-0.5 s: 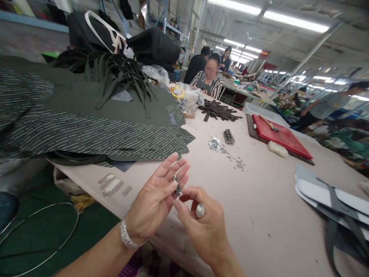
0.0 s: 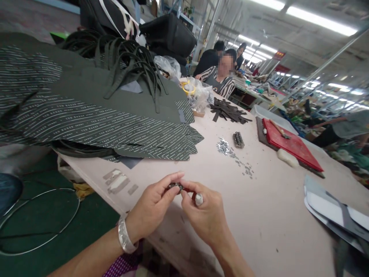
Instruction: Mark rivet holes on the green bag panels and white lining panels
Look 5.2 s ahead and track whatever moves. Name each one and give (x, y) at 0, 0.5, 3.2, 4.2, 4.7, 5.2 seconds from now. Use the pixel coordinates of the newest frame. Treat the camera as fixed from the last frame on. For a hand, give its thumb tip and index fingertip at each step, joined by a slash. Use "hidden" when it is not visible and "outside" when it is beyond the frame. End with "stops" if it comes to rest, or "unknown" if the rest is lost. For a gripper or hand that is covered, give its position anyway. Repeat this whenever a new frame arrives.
white-handled metal tool: (199, 199) (191, 202) (305, 242) (231, 239) (235, 246) (237, 239)
green bag panel with white backing: (110, 115) (110, 115) (157, 176) (197, 243) (204, 234) (212, 225)
left hand: (179, 186)/(184, 175) (175, 189)/(184, 175) (159, 133)/(146, 138) (196, 204)/(197, 190) unknown
right hand: (187, 193)/(179, 184) (185, 195)/(176, 187) (275, 220)/(263, 221) (218, 240)/(215, 241) (220, 247)/(217, 249) (223, 239)/(220, 240)

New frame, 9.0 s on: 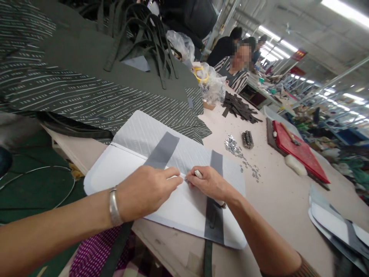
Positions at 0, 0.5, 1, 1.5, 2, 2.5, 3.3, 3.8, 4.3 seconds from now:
white-handled metal tool: (199, 175) (196, 180) (196, 179) (195, 177) (195, 177) (216, 183) (200, 176) (195, 176) (186, 158)
right hand: (190, 178)/(188, 184) (192, 181)/(189, 182) (192, 179)/(194, 187) (192, 180)/(195, 185) (192, 179)/(194, 185) (241, 162)/(240, 165) (227, 157)/(222, 159) (225, 160)/(217, 161) (177, 140)/(171, 149)

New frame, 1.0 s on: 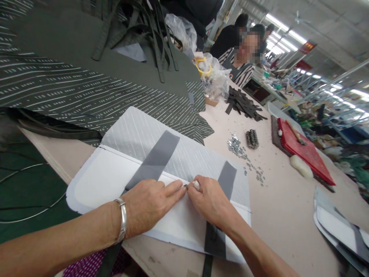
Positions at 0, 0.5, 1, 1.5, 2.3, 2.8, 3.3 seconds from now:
white-handled metal tool: (197, 185) (196, 184) (196, 183) (219, 192) (201, 185) (196, 188) (186, 169)
left hand: (166, 199)/(183, 192) (167, 200)/(184, 192) (167, 199)/(183, 190) (166, 198)/(183, 192) (170, 200)/(182, 196) (172, 199)/(182, 194) (169, 201)/(176, 197)
right hand: (192, 186)/(195, 195) (192, 186)/(195, 193) (192, 186)/(194, 193) (249, 170)/(247, 173) (233, 165)/(227, 167) (233, 170)/(223, 172) (175, 146)/(168, 155)

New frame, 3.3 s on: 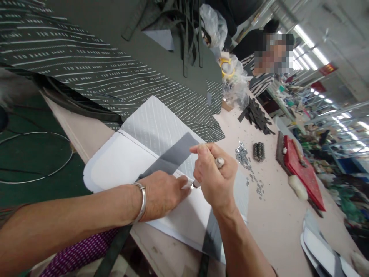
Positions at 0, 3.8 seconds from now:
left hand: (176, 197)/(183, 194) (234, 276)/(217, 225)
right hand: (201, 148)/(190, 155) outside

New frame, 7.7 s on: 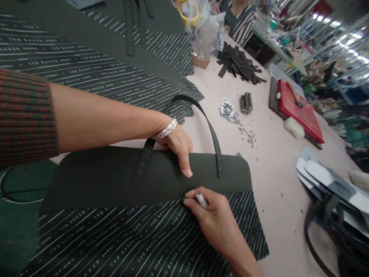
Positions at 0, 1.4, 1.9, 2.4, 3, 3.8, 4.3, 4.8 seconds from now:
white-handled metal tool: (202, 201) (295, 218) hidden hidden (198, 163) (184, 160) (196, 175) (206, 171)
green bag panel with white backing: (153, 206) hidden hidden (155, 154) (153, 159) stops
right hand: (188, 200)/(185, 202) (286, 210)/(277, 205) (279, 196)/(282, 196) (288, 199)/(280, 199) (186, 157)/(182, 168) (176, 158)/(178, 166) (181, 156)/(182, 162) (253, 142)/(239, 151)

